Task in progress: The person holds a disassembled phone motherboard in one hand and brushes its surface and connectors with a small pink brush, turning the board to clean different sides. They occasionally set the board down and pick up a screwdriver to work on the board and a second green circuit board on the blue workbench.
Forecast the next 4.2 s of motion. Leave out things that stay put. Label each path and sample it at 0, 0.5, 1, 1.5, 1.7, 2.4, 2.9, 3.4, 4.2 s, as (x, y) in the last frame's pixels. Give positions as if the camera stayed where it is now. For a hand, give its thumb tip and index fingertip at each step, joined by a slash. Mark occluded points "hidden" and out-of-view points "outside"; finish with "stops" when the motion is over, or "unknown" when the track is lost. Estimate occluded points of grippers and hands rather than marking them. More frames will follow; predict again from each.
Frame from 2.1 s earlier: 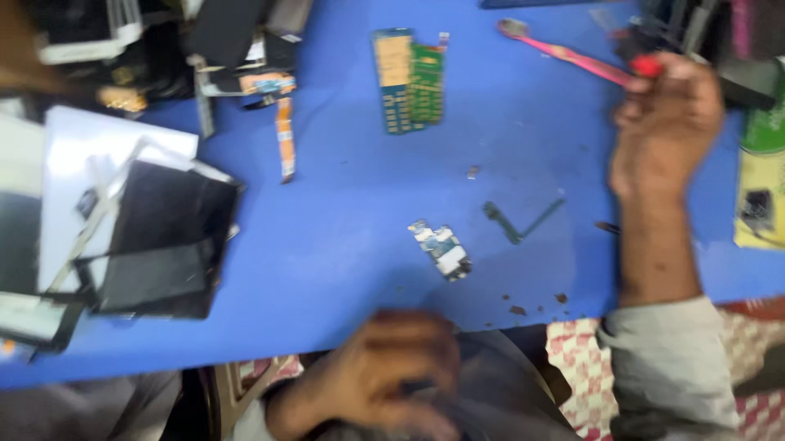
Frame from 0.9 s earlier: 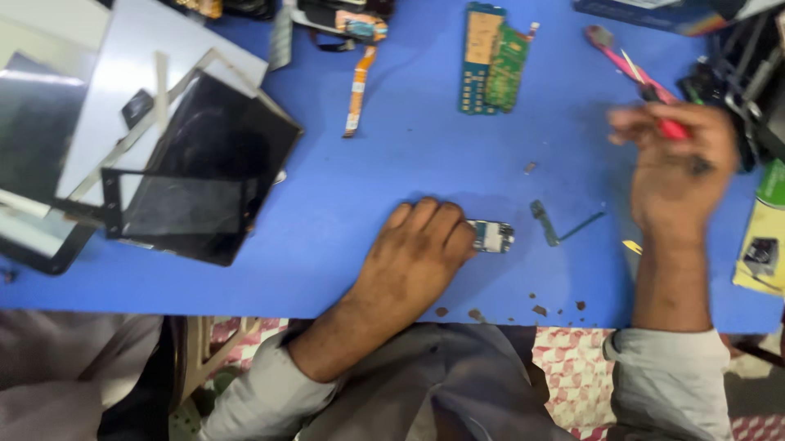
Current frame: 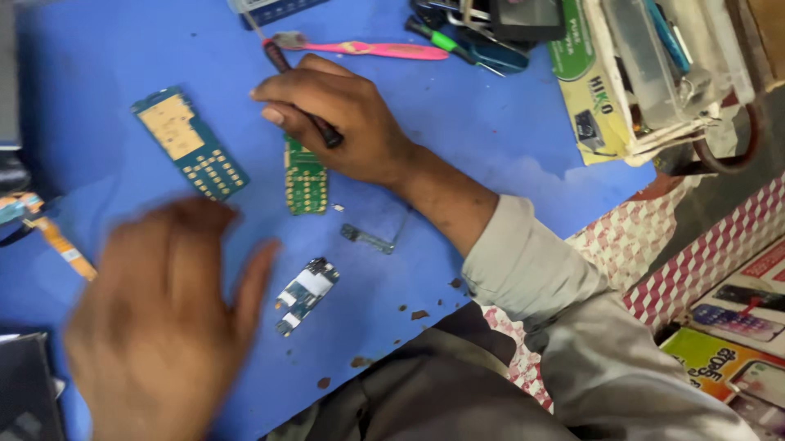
large teal phone motherboard: (190, 143) (180, 148) (175, 152) (174, 146) (200, 159) (177, 173) (193, 181) (228, 134) (210, 95)
green keypad circuit board: (305, 174) (305, 143) stops
red and black screwdriver: (290, 77) (259, 133) (264, 129) (300, 91) (298, 91) (289, 136) (286, 130) (315, 87) (355, 70)
left hand: (261, 247)/(217, 225) (223, 179)/(163, 139) (214, 180)/(141, 119) (171, 170)/(138, 151) (175, 178)/(171, 176) (139, 190)/(136, 196) (150, 183)/(141, 196) (208, 163)/(128, 127) (165, 127)/(166, 89)
right hand: (266, 116)/(260, 93) (265, 208)/(230, 132) (258, 178)/(240, 137) (267, 117)/(253, 81) (261, 143)/(256, 84) (260, 175)/(244, 144) (269, 196)/(256, 152) (277, 117)/(269, 97) (386, 66)/(331, 40)

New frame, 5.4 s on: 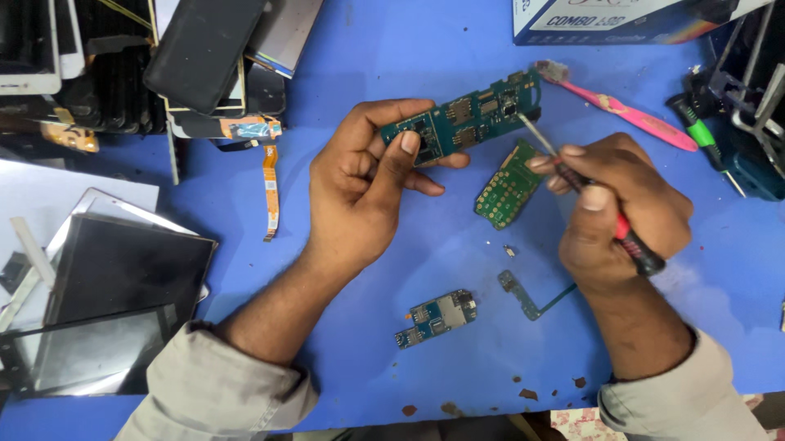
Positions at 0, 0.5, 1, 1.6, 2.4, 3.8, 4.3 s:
large teal phone motherboard: (461, 120) (466, 127) (415, 109) (416, 111) (423, 112) (482, 120) (481, 122)
red and black screwdriver: (597, 203) (587, 193) (655, 184) (554, 152) (584, 127) hidden (608, 87)
pink toothbrush: (617, 107) (617, 107) (617, 107) (617, 107) (617, 107) (618, 100) (599, 119)
left hand: (412, 135)/(425, 108) (417, 139)/(429, 112) (373, 122)/(375, 106) (375, 122)/(378, 100) (381, 117)/(389, 99) (437, 145)/(453, 111) (439, 149)/(454, 113)
right hand: (592, 190)/(572, 150) (582, 179)/(566, 143) (659, 134)/(643, 157) (523, 167)/(532, 136) (579, 166)/(584, 129) (633, 103)/(626, 106) (600, 115)/(607, 120)

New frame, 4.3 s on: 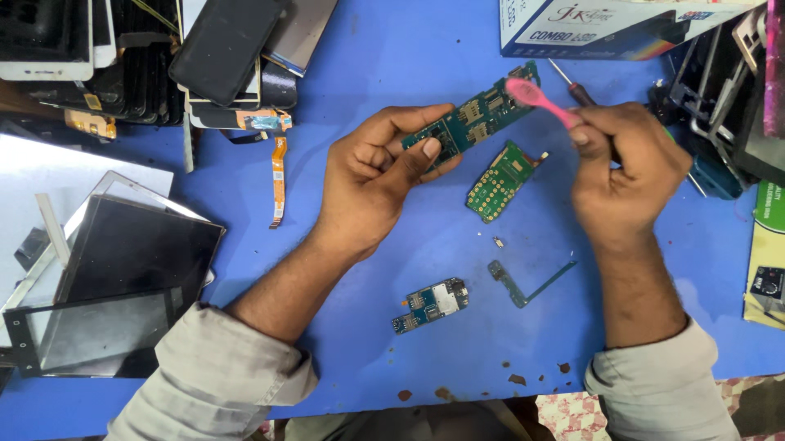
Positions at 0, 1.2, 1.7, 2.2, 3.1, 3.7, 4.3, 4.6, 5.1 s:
large teal phone motherboard: (471, 120) (470, 121) (473, 121) (473, 125) (480, 105) (477, 106) (472, 114) (474, 113) (466, 107)
pink toothbrush: (574, 120) (568, 121) (545, 131) (514, 147) (534, 118) (543, 113) (559, 105) (574, 97) (524, 120)
left hand: (433, 144)/(447, 111) (430, 143)/(444, 113) (441, 154)/(449, 125) (440, 149)/(447, 130) (447, 124)/(471, 88) (452, 125)/(472, 90) (450, 132)/(467, 103) stops
right hand: (574, 116)/(580, 121) (557, 118)/(564, 122) (542, 125)/(551, 124) (499, 152)/(525, 131) (531, 108)/(555, 105) (527, 107)/(551, 111) (534, 111)/(556, 114) (547, 101)/(558, 99) (513, 123)/(541, 118)

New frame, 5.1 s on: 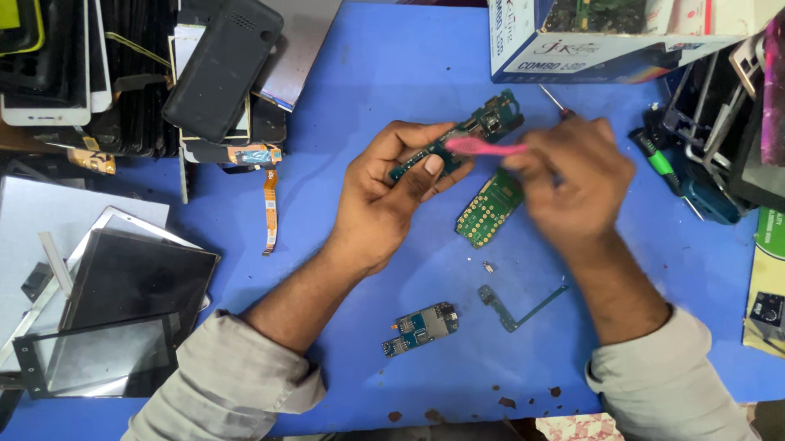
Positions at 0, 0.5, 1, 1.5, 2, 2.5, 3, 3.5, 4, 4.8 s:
large teal phone motherboard: (456, 138) (453, 145) (450, 140) (454, 140) (452, 138) (452, 140) (453, 143) (459, 138) (479, 123) (469, 115)
pink toothbrush: (515, 149) (538, 140) (542, 139) (512, 155) (541, 138) (522, 148) (536, 143) (522, 145) (507, 153) (514, 146)
left hand: (437, 159)/(452, 133) (438, 156)/(452, 135) (431, 153)/(445, 135) (436, 155)/(449, 135) (436, 152)/(444, 135) (435, 152)/(443, 135) (434, 154)/(444, 137) (441, 159)/(452, 128) (443, 164)/(457, 109) (434, 163)/(446, 104)
right hand: (504, 153)/(532, 146) (515, 143)/(540, 141) (513, 147)/(539, 140) (502, 152)/(532, 148) (510, 142)/(536, 144) (504, 150)/(531, 152) (515, 143)/(544, 140) (506, 152)/(532, 149) (505, 147)/(523, 153) (499, 152)/(518, 152)

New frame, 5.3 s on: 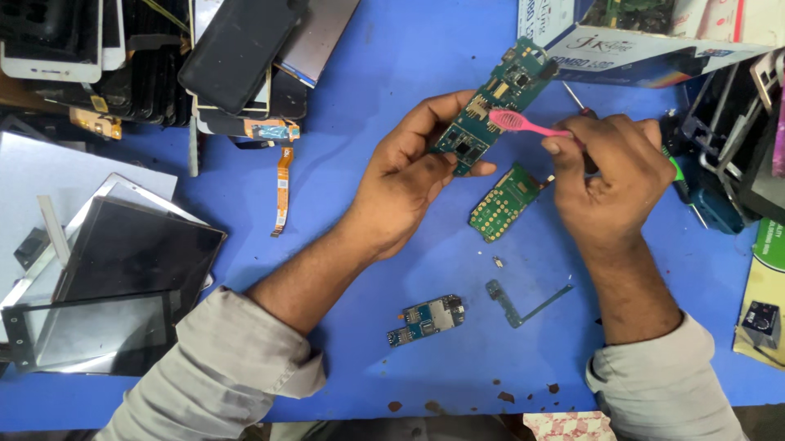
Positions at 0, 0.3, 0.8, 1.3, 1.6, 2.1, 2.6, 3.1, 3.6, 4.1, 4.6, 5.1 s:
large teal phone motherboard: (493, 108) (484, 121) (489, 140) (486, 134) (450, 110) (489, 147) (490, 152) (473, 139) (474, 133) (463, 126) stops
pink toothbrush: (558, 132) (544, 138) (540, 146) (542, 137) (600, 113) (554, 141) (552, 139) (544, 139) (597, 123) (564, 131) (562, 220) (570, 223)
left hand: (446, 162)/(477, 98) (455, 178)/(480, 116) (477, 186)/(497, 163) (476, 168)/(492, 162) (451, 142)/(471, 121) (475, 177)/(491, 166) (470, 183)/(483, 170) (463, 160)/(475, 161) (464, 157)/(476, 157) (444, 138)/(464, 147) (465, 153)/(475, 141) (484, 176)/(476, 143)
right hand: (548, 133)/(563, 139) (531, 137)/(550, 140) (526, 145)/(546, 143) (527, 138)/(547, 143) (581, 116)/(597, 118) (533, 143)/(550, 139) (535, 138)/(556, 142) (534, 141)/(547, 140) (590, 127)/(592, 132) (549, 128)/(564, 133) (495, 200)/(509, 165) (499, 193)/(509, 169)

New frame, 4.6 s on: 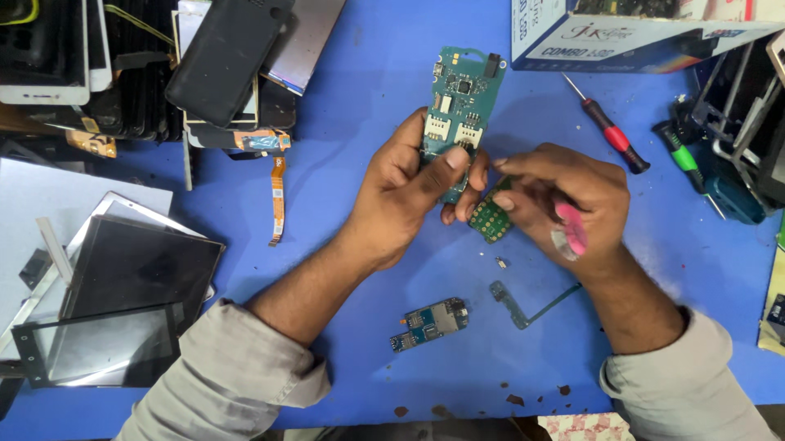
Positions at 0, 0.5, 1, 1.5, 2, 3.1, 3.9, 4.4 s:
large teal phone motherboard: (456, 123) (459, 120) (461, 124) (463, 135) (478, 139) (450, 115) stops
pink toothbrush: (567, 216) (575, 219) (563, 227) (550, 232) (549, 227) (650, 171) (664, 160) (705, 159)
left hand: (461, 152)/(471, 139) (482, 174)/(473, 141) (483, 178)/(468, 145) (490, 184)/(470, 154) (494, 189)/(474, 153) (477, 173)/(468, 136) (477, 186)/(467, 151) (470, 179)/(466, 148)
right hand: (496, 198)/(509, 162) (500, 191)/(509, 165) (496, 186)/(507, 169) (500, 184)/(508, 174) (500, 177)/(511, 178) (542, 174)/(529, 168) (595, 176)/(582, 164) (666, 99)/(671, 71)

